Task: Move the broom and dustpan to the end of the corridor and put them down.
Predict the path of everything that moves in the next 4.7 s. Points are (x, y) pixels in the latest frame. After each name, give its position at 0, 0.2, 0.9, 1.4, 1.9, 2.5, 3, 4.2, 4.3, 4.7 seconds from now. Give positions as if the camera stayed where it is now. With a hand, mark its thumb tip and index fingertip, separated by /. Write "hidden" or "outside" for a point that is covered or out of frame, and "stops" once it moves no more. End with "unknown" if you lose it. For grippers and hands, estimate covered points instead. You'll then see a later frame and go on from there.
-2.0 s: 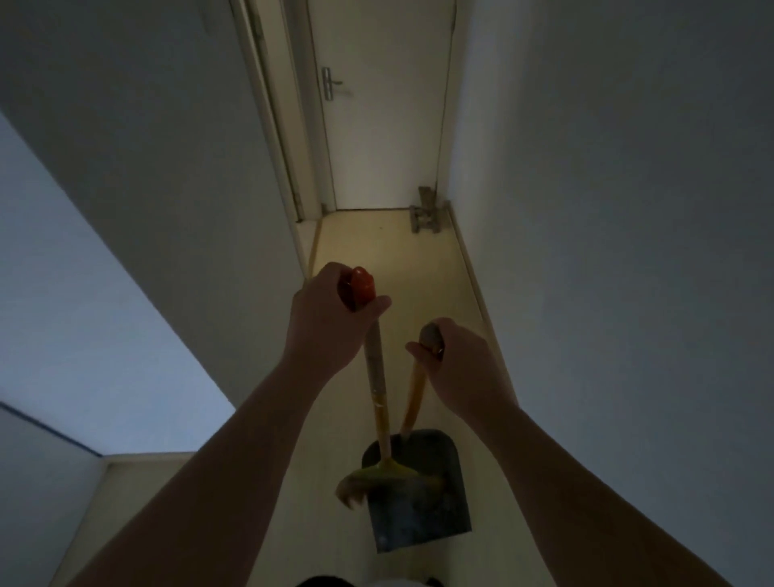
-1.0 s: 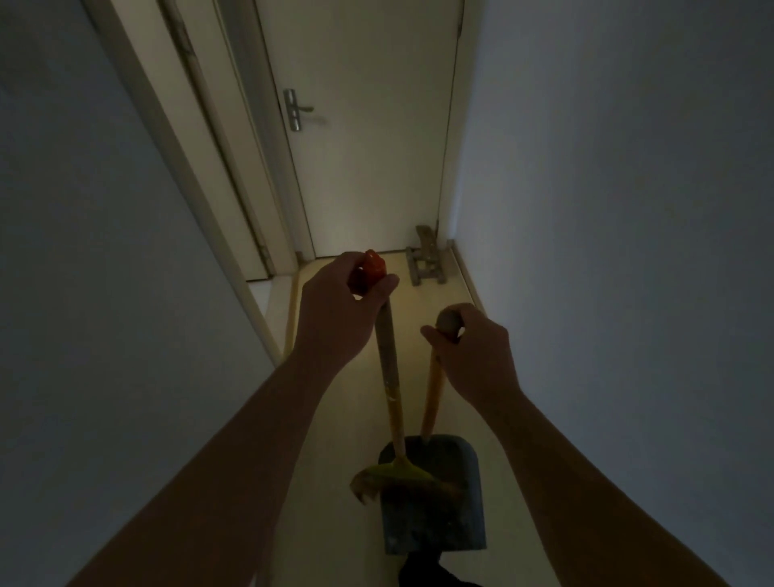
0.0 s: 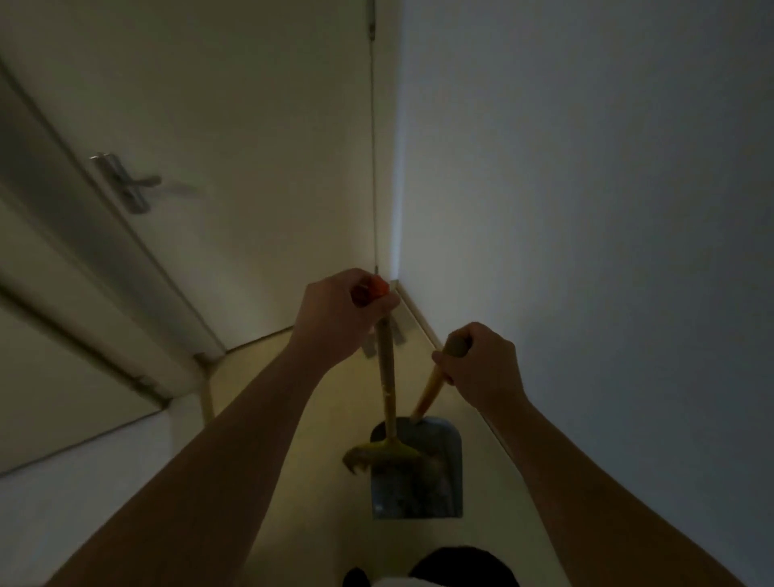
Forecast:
yellow broom with red-tipped handle: (388, 395) (408, 315) (455, 219) (437, 196) (436, 206) (437, 207) (437, 207) (436, 196) (438, 198) (446, 194)
dark metal dustpan with wooden handle: (417, 470) (423, 426) (434, 364) (417, 339) (417, 333) stops
left hand: (396, 297)/(386, 292) (425, 236)/(416, 235) (480, 188)/(474, 190) (476, 200)/(477, 202) (470, 211)/(472, 212) (469, 211)/(473, 211) (471, 210)/(473, 212) (482, 200)/(460, 200) (476, 200)/(460, 205) (520, 194)/(528, 198)
right hand: (436, 353)/(450, 346) (442, 299)/(455, 294) (466, 242)/(476, 237) (452, 248)/(465, 243) (447, 251)/(457, 248) (448, 251)/(458, 246) (435, 243)/(444, 244) (460, 235)/(475, 242) (472, 228)/(485, 236) (539, 225)/(552, 235)

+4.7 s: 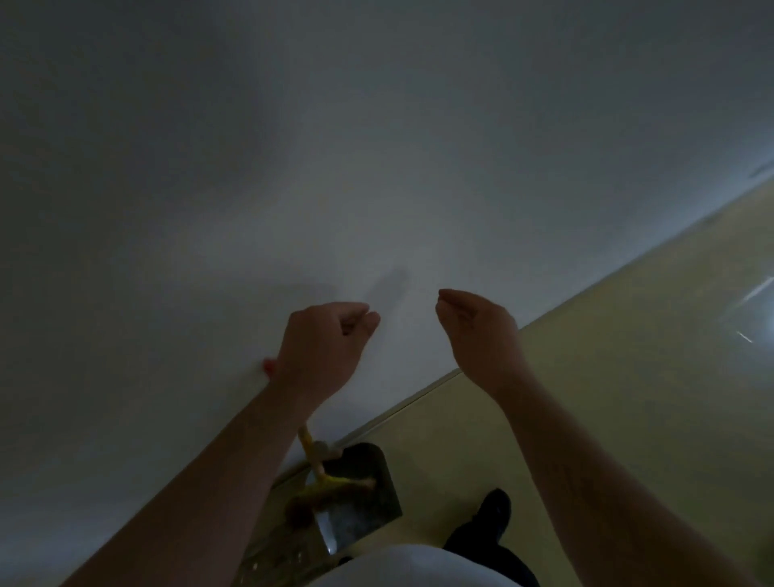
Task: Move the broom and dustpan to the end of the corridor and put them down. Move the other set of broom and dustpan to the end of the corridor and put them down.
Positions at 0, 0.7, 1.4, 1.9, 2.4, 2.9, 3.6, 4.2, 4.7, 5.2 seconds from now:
left hand: (375, 313)/(365, 304) outside outside outside outside outside outside outside outside outside
right hand: (441, 303)/(442, 290) outside outside outside outside outside outside outside outside outside

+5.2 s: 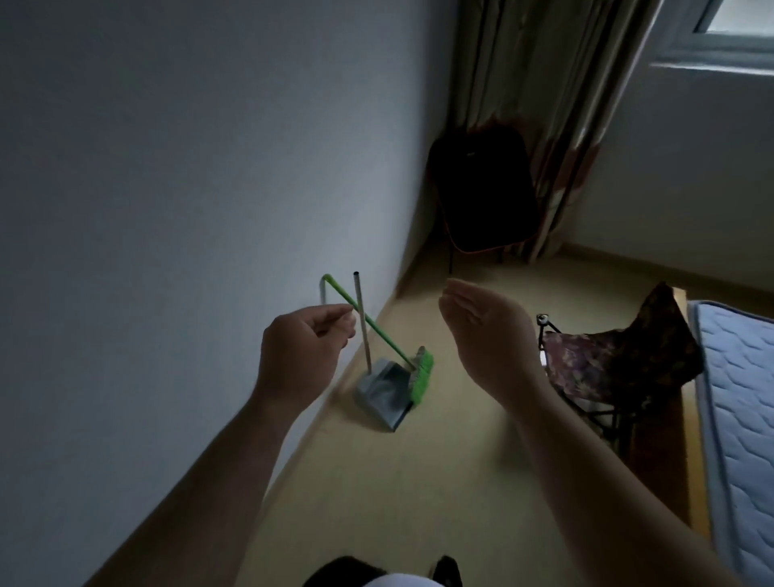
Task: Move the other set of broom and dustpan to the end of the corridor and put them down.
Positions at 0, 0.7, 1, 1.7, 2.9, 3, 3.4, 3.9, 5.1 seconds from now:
green broom: (377, 330) (377, 330) (377, 330) (377, 330) (402, 324) (407, 326) (412, 328) (384, 301) (353, 334)
gray dustpan with chrome handle: (386, 393) (386, 393) (386, 393) (386, 393) (386, 393) (385, 290) (391, 293) (405, 268) (480, 297)
left hand: (348, 316)/(349, 308) (326, 212)/(325, 212) (327, 214)/(325, 214) (346, 241)/(341, 242) (362, 266)/(347, 266) (366, 271)/(349, 270) (366, 280)/(362, 281) (369, 260)/(366, 262) (359, 267)/(348, 268)
right hand: (445, 301)/(445, 285) (369, 177)/(369, 173) (356, 176)/(353, 176) (347, 235)/(350, 237) (384, 268)/(389, 267) (390, 271)/(392, 270) (395, 269)/(397, 270) (370, 221)/(378, 224) (347, 207)/(349, 218)

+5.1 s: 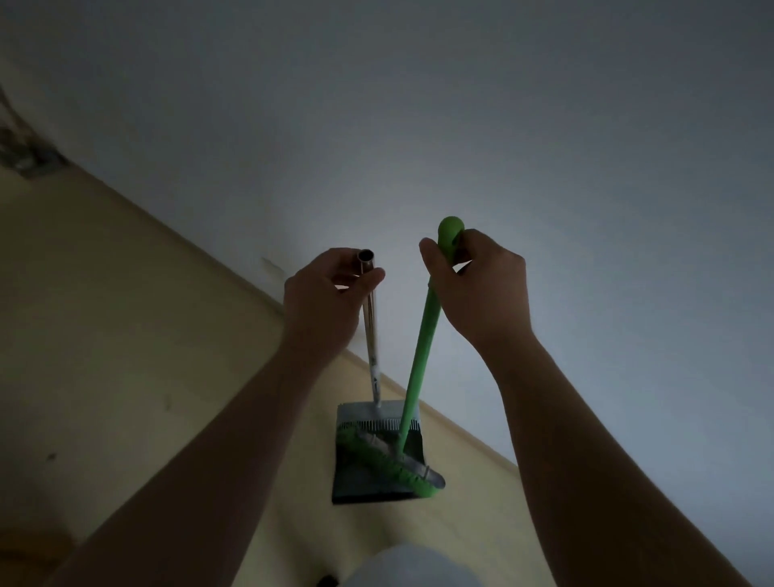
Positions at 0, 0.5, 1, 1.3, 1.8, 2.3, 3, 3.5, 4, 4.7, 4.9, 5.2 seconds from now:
green broom: (420, 361) (199, 357) (93, 288) (49, 241) outside outside outside outside outside outside outside outside
gray dustpan with chrome handle: (379, 453) (184, 454) (110, 390) (86, 333) (5, 283) outside outside outside outside outside outside outside
left hand: (379, 271)/(372, 258) (137, 268)/(127, 256) outside outside outside outside outside outside outside outside outside outside
right hand: (429, 238)/(445, 261) (170, 234)/(199, 241) (12, 177)/(44, 188) outside outside outside outside outside outside outside outside outside

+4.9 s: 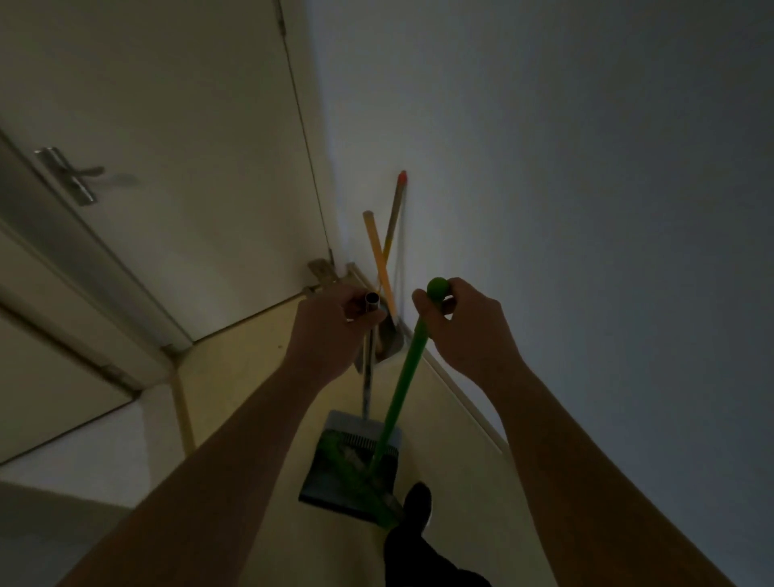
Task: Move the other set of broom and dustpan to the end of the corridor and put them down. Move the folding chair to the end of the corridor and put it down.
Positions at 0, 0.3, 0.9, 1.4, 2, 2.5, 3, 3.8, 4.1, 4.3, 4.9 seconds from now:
green broom: (399, 395) (416, 339) (440, 328) (423, 334) (420, 333) (422, 329) (429, 329) (429, 329) (429, 329) hidden hidden
gray dustpan with chrome handle: (352, 466) (378, 411) (416, 375) (399, 378) (409, 362) (412, 364) (412, 364) (412, 364) (412, 364) hidden hidden
left hand: (379, 311)/(377, 301) (401, 259)/(401, 254) (441, 247)/(438, 243) (434, 263)/(430, 259) (430, 266)/(427, 261) (436, 255)/(436, 257) (424, 240)/(428, 245) (483, 208)/(489, 211) (579, 197)/(591, 201) (702, 208)/(727, 210) unknown
right hand: (417, 291)/(429, 296) (432, 233)/(442, 244) (457, 231)/(460, 252) (439, 248)/(440, 258) (433, 264)/(436, 270) (435, 259)/(436, 265) (448, 258)/(457, 261) (508, 211)/(527, 218) (601, 214)/(633, 223) (737, 228)/outside unknown

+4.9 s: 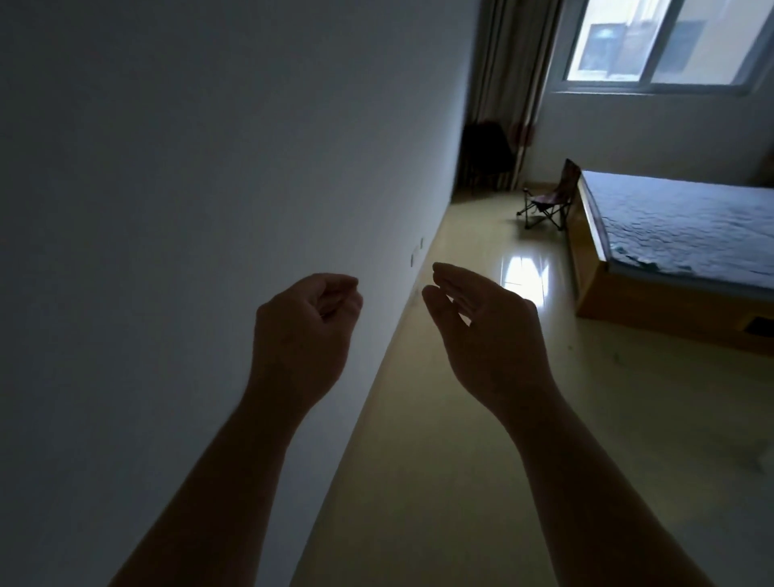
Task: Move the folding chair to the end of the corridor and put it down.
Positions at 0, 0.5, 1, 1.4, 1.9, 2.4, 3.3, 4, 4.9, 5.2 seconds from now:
left hand: (357, 293)/(352, 277) (410, 182)/(410, 177) (453, 159)/(454, 155) (472, 134)/(473, 132) (481, 115)/(482, 112) (495, 110)/(496, 109) (511, 95)/(512, 94) (537, 91)/(538, 91) (565, 104)/(566, 104) (572, 110)/(574, 110)
right hand: (427, 288)/(436, 258) (445, 181)/(455, 173) (478, 162)/(487, 158) (493, 132)/(499, 130) (497, 113)/(503, 110) (509, 110)/(512, 110) (523, 95)/(524, 96) (548, 90)/(551, 90) (573, 101)/(577, 103) (581, 109)/(584, 111)

